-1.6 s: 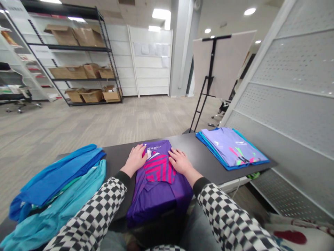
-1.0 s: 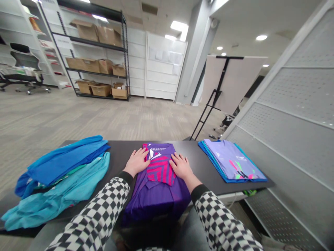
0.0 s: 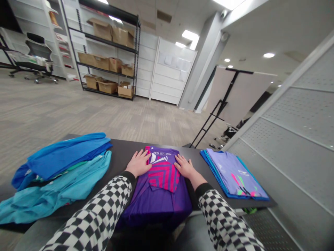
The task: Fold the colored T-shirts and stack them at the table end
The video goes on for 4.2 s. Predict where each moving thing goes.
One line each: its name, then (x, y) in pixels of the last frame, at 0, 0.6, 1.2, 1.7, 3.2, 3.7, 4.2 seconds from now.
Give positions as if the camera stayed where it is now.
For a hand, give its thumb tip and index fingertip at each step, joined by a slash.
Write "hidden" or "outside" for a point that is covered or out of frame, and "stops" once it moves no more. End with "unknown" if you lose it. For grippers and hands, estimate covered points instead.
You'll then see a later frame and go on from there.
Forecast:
left hand: (151, 164)/(152, 154) (152, 164)/(150, 153) (150, 161)/(150, 151) (132, 204)/(131, 203) (146, 151)/(146, 151) (143, 145)/(143, 146) (152, 167)/(154, 159)
right hand: (174, 163)/(174, 156) (168, 164)/(172, 154) (175, 160)/(176, 155) (168, 176)/(166, 166) (168, 176)/(166, 167) (169, 175)/(168, 165) (170, 175)/(168, 164)

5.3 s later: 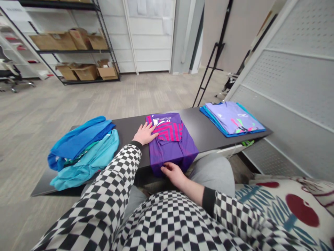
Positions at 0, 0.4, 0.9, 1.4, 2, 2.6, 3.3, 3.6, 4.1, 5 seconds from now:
purple T-shirt with pink stripes: (170, 143) (172, 144) (171, 144) (171, 144) (171, 142) (171, 142) (167, 146) (167, 143) (169, 136) (169, 142)
right hand: (160, 168)/(162, 167) (165, 170)/(168, 172) (166, 169)/(170, 173) (169, 174)/(168, 173) (170, 167)/(168, 168) (167, 156)/(168, 161) (167, 135)/(166, 135) (169, 131)/(168, 131) (164, 144)/(163, 143) (177, 153)/(172, 145)

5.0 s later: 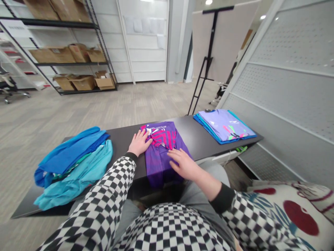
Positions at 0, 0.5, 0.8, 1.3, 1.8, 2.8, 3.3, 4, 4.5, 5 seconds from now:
purple T-shirt with pink stripes: (163, 151) (164, 153) (164, 153) (164, 152) (164, 154) (165, 164) (166, 172) (165, 162) (164, 150) (162, 145)
left hand: (152, 139)/(149, 131) (151, 140)/(148, 133) (151, 140)/(148, 132) (133, 168)/(134, 162) (157, 184)/(155, 179) (152, 194)/(145, 173) (144, 214)/(148, 203) (132, 195)/(143, 190) (147, 136)/(149, 133) (143, 127)/(141, 124)
right hand: (171, 163)/(165, 154) (170, 142)/(172, 134) (170, 142)/(173, 134) (200, 152)/(199, 154) (181, 170)/(180, 167) (187, 180)/(185, 164) (199, 211)/(193, 201) (202, 186)/(196, 185) (181, 132)/(177, 133) (174, 127)/(175, 124)

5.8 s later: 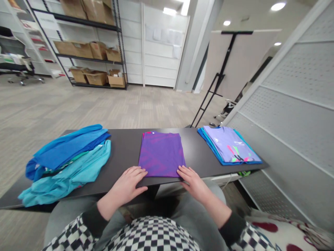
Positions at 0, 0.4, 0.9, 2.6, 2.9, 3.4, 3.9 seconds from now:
purple T-shirt with pink stripes: (162, 154) (159, 165) (154, 184) hidden (183, 156) (185, 151) (186, 153)
left hand: (145, 186)/(148, 174) (133, 189)/(140, 187) (136, 138)/(132, 138) (120, 166)/(121, 162) (120, 166)/(121, 162) (121, 167)/(121, 161) (152, 176)/(156, 169)
right hand: (182, 182)/(175, 172) (187, 189)/(180, 185) (182, 145)/(183, 148) unknown

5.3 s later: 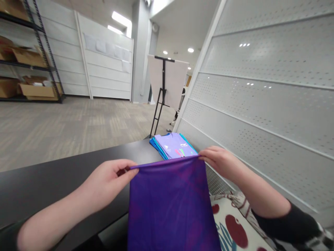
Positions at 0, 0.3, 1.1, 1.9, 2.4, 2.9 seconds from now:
purple T-shirt with pink stripes: (171, 208) (173, 128) (174, 145) (173, 154) stops
left hand: (141, 169)/(143, 170) (159, 114)/(158, 115) (171, 163)/(172, 162) (99, 206)/(106, 201) outside outside
right hand: (199, 156)/(196, 157) (197, 107)/(198, 109) (198, 155)/(195, 155) (166, 201)/(162, 195) unknown

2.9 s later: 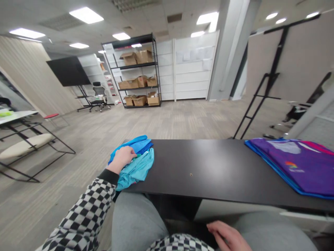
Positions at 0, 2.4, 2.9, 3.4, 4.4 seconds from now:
light-to-dark blue T-shirt: (136, 147) (195, 179) (183, 172) (188, 178) (187, 170)
left hand: (136, 154)/(134, 156) (173, 169)/(174, 184) (176, 176)/(167, 161) (185, 190)/(185, 182) (239, 238)/(242, 238)
right hand: (213, 230)/(206, 231) (214, 173)/(215, 170) (193, 189)/(188, 179) (203, 189)/(205, 189) (208, 164)/(211, 165)

